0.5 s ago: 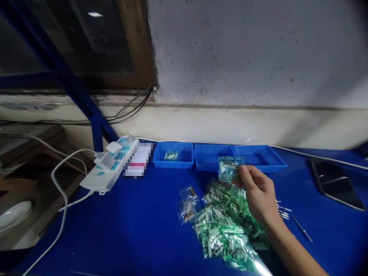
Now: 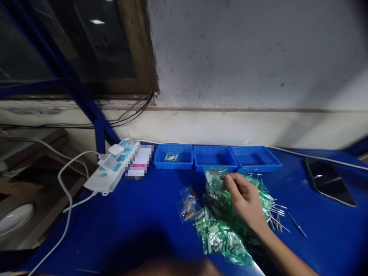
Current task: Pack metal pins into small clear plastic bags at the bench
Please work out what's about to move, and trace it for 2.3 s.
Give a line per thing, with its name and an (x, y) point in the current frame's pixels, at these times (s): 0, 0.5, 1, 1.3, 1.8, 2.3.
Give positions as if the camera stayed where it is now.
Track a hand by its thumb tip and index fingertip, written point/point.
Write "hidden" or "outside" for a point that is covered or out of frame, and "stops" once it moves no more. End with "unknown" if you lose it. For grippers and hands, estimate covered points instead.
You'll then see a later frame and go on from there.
green plastic bag of small parts: (216, 182) (210, 185) (201, 187) (207, 190) (200, 192) (206, 186)
right hand: (226, 177)/(225, 186) (219, 183)/(217, 188) (214, 199)/(200, 197) (208, 197)/(209, 203) (214, 204)/(195, 192) (210, 190)/(205, 192)

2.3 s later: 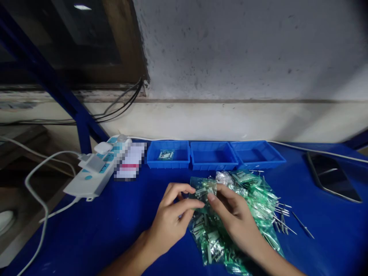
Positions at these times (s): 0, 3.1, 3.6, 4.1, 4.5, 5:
green plastic bag of small parts: (204, 189) (207, 195) (197, 200) (203, 192) (196, 196) (201, 196)
right hand: (209, 194)/(203, 196) (217, 188)/(207, 185) (215, 214)/(205, 201) (210, 195)/(202, 199) (211, 214)/(188, 206) (207, 195)/(205, 208)

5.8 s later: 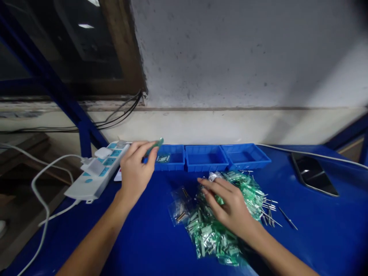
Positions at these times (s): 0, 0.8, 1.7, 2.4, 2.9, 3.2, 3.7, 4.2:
green plastic bag of small parts: (158, 143) (166, 159) stops
small clear bag with metal pins: (181, 196) (181, 195) (191, 190) (193, 191) (196, 188) (196, 185) (192, 189) (196, 191)
left hand: (159, 152)/(159, 145) (177, 195)/(186, 180) (183, 193)/(186, 198) (185, 182)/(194, 196) (185, 191)/(193, 191) (190, 201)/(199, 198) (188, 187)/(188, 195) (190, 200)/(198, 202)
right hand: (207, 192)/(197, 181) (203, 198)/(194, 193) (201, 200)/(191, 201) (207, 199)/(201, 200) (203, 195)/(199, 197) (205, 188)/(201, 193) (203, 208)/(193, 196) (201, 191)/(197, 197)

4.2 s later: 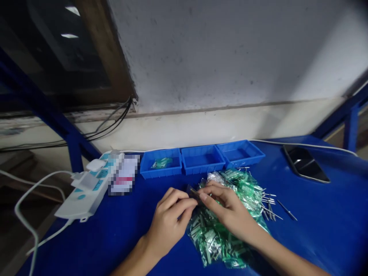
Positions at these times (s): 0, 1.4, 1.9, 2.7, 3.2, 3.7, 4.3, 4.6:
small clear bag with metal pins: (194, 194) (187, 181) (185, 180) (187, 178) (191, 174) (189, 177) (193, 176) (188, 179)
left hand: (189, 204)/(197, 205) (183, 176)/(188, 183) (187, 183)/(186, 176) (185, 177)/(186, 178) (185, 182)/(192, 178) (184, 177)/(186, 174) (189, 183)/(194, 178) (181, 174)/(188, 179)
right hand: (200, 193)/(195, 200) (195, 184)/(190, 184) (191, 181)/(187, 180) (196, 184)/(185, 182) (199, 175)/(195, 174) (197, 188)/(191, 183) (199, 176)/(193, 176) (197, 183)/(187, 178)

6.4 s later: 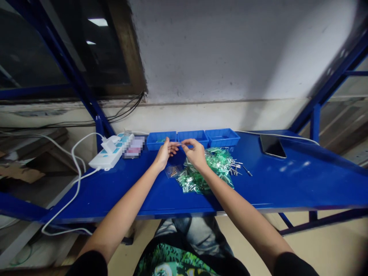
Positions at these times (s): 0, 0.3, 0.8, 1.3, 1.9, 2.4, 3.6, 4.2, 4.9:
small clear bag with metal pins: (179, 143) (179, 142) (177, 143) (178, 142) (185, 138) (201, 120) hidden (182, 137) (182, 137)
small clear bag with metal pins: (173, 172) (173, 172) (173, 172) (173, 172) (173, 172) (173, 172) (187, 149) (184, 149) (185, 156)
left hand: (170, 137)/(180, 146) (176, 142)/(177, 142) (174, 139)/(181, 147) (177, 142)/(178, 142) (182, 148)/(186, 144) (180, 165)/(180, 160) (186, 155)/(188, 154) (179, 146)/(183, 149) (177, 144)/(184, 154)
right hand: (183, 145)/(181, 144) (184, 147)/(180, 145) (182, 145)/(179, 144) (183, 147)/(180, 145) (186, 139)/(186, 139) (202, 127)/(201, 121) (189, 148)/(189, 142) (190, 153)/(180, 151) (188, 152)/(182, 148)

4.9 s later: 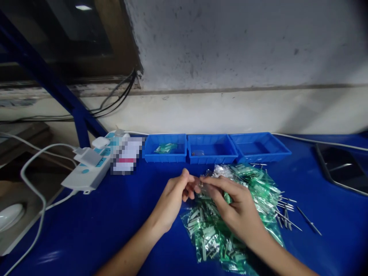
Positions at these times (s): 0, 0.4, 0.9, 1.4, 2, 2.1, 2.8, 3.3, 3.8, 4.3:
small clear bag with metal pins: (202, 188) (207, 177) (205, 179) (204, 174) (207, 171) (207, 176) (209, 182) (199, 186) (206, 180) (205, 173)
left hand: (190, 169)/(202, 186) (195, 179)/(201, 177) (192, 171)/(205, 189) (195, 178)/(200, 176) (205, 190)/(210, 183) (203, 184)/(209, 185) (202, 193)/(212, 192) (193, 171)/(200, 185) (193, 182)/(205, 182) (195, 182)/(202, 179)
right hand: (210, 188)/(200, 180) (214, 181)/(205, 187) (212, 186)/(207, 183) (209, 187)/(203, 182) (216, 177)/(212, 177) (215, 179)/(213, 178) (216, 175)/(207, 188) (211, 193)/(197, 184) (216, 176)/(206, 189) (215, 178)/(212, 175)

